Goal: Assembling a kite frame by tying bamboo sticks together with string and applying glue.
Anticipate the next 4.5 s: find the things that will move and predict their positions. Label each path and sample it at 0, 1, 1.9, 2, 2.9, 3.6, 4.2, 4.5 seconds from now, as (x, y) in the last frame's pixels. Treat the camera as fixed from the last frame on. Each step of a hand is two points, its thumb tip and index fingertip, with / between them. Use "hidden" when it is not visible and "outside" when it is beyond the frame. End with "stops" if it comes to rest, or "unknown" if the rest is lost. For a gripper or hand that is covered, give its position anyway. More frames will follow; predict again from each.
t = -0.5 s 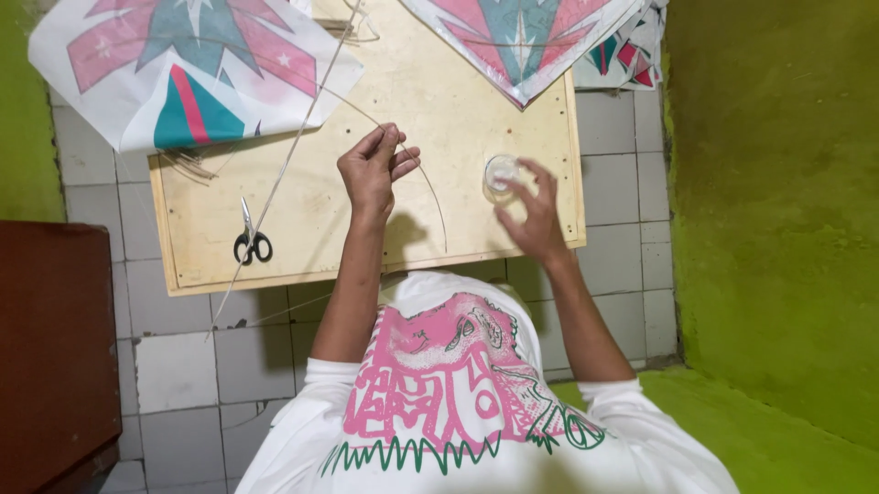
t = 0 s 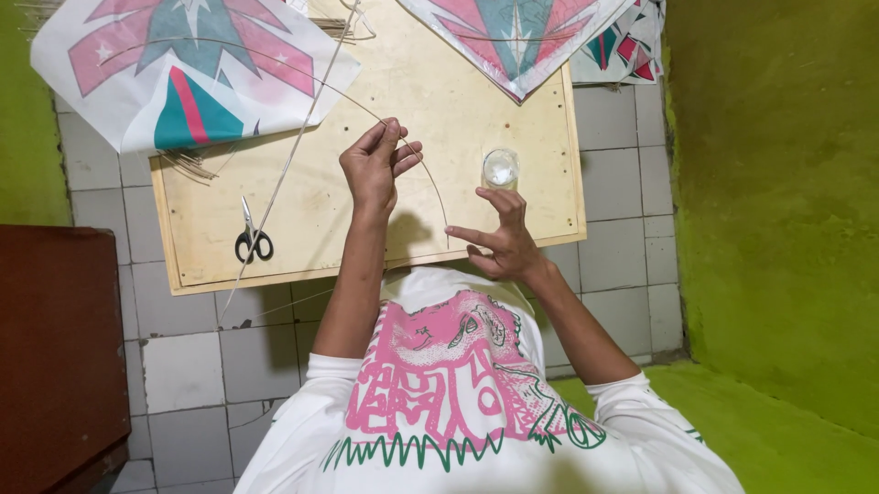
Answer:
bamboo kite frame with string: (323, 84) (316, 90) (352, 95) (351, 94) (333, 90) (322, 63) (378, 60) (383, 61)
left hand: (395, 123)/(393, 119) (387, 125)/(386, 124) (415, 148)/(414, 144) (413, 148)/(412, 144) (388, 131)/(393, 129) (395, 119)/(393, 117) (426, 133)/(423, 126) (426, 137)/(424, 130)
right hand: (464, 245)/(449, 231) (466, 255)/(444, 254) (478, 223)/(442, 229) (478, 224)/(441, 231) (444, 265)/(424, 268) (454, 237)/(431, 239) (470, 216)/(436, 220) (470, 224)/(435, 231)

